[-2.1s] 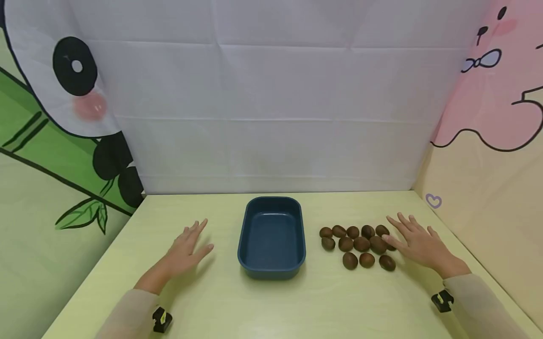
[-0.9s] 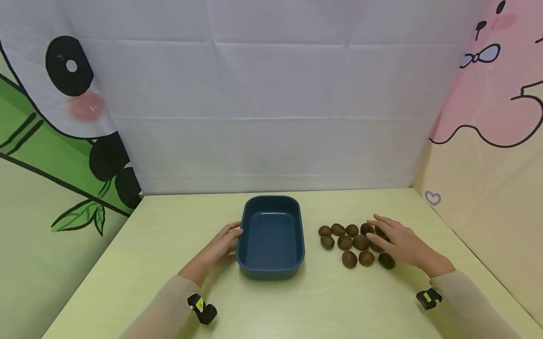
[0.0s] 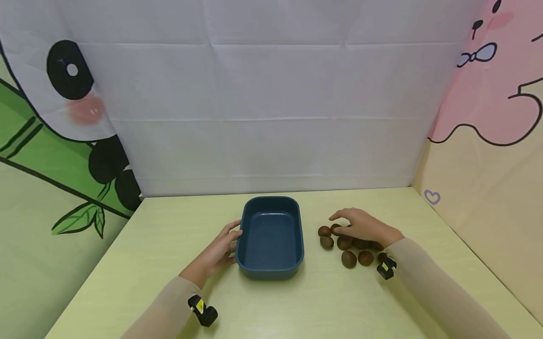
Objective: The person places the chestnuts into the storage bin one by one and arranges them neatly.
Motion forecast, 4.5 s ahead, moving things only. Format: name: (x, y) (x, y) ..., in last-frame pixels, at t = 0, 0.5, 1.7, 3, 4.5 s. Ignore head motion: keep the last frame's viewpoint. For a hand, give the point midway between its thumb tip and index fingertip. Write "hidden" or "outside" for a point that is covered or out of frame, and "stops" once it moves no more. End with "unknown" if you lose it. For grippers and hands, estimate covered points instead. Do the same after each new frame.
brown chestnut: (324, 232) (323, 231) (306, 206) (258, 216) (257, 218)
right hand: (324, 224) (314, 228) (297, 208) (249, 218) (285, 214)

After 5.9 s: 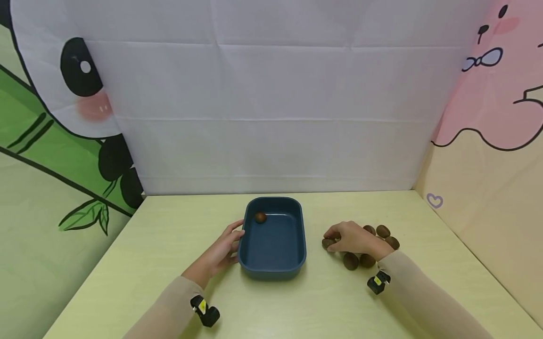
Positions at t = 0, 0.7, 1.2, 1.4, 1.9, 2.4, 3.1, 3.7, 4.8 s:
brown chestnut: (328, 243) (314, 218) (273, 213) (263, 214) (256, 223) stops
right hand: (318, 242) (303, 219) (264, 214) (253, 215) (248, 223) (248, 225) (252, 217) (280, 209) (327, 230)

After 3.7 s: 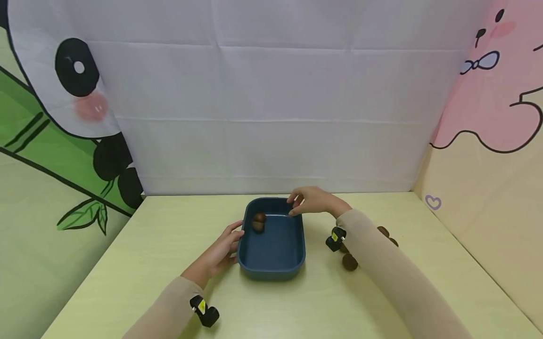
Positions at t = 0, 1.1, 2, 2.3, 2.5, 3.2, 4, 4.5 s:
brown chestnut: hidden (336, 232) (330, 224) (313, 215) (301, 212) (260, 227) (258, 238) (256, 237)
right hand: (281, 209) (327, 230) (321, 222) (305, 215) (291, 212) (252, 226) (248, 237) (250, 233)

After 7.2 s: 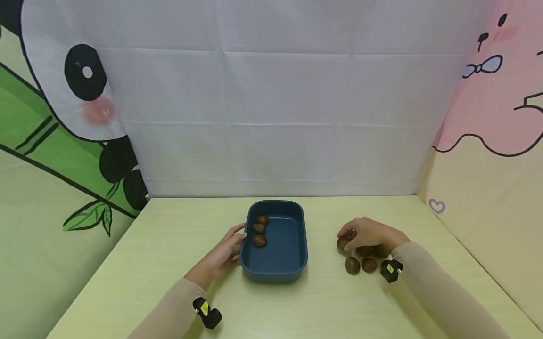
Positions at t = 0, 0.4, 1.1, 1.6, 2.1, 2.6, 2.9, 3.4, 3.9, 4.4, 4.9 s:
brown chestnut: (344, 244) (333, 234) (285, 239) (263, 249) (259, 252) stops
right hand: (332, 243) (323, 234) (274, 240) (253, 248) (251, 251) (251, 249) (257, 245) (281, 238) (320, 246) (340, 263) (338, 262)

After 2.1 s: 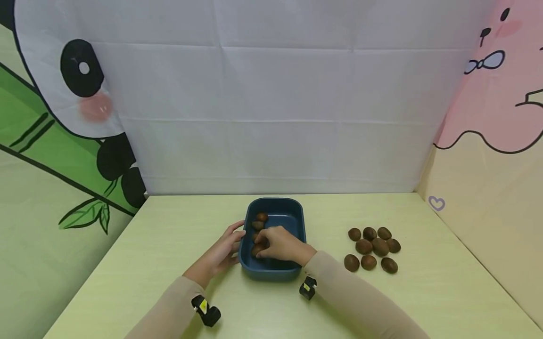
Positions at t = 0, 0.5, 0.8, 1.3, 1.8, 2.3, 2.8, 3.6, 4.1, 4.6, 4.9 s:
brown chestnut: (351, 263) (351, 263) (351, 263) (351, 263) (351, 263) (351, 262) (350, 262) (320, 241) (282, 246) (262, 259) (257, 261)
right hand: (249, 249) (249, 247) (256, 243) (280, 236) (319, 244) (339, 261) (338, 260) (309, 241) (271, 249) (251, 260) (248, 263)

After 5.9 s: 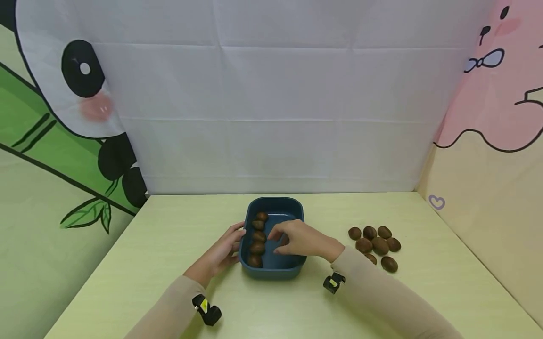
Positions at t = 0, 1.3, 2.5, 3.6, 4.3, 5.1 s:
brown chestnut: (355, 233) (353, 232) (329, 214) (268, 217) (270, 218) (273, 218)
right hand: (264, 247) (342, 231) (319, 216) (259, 216) (262, 223) (266, 217)

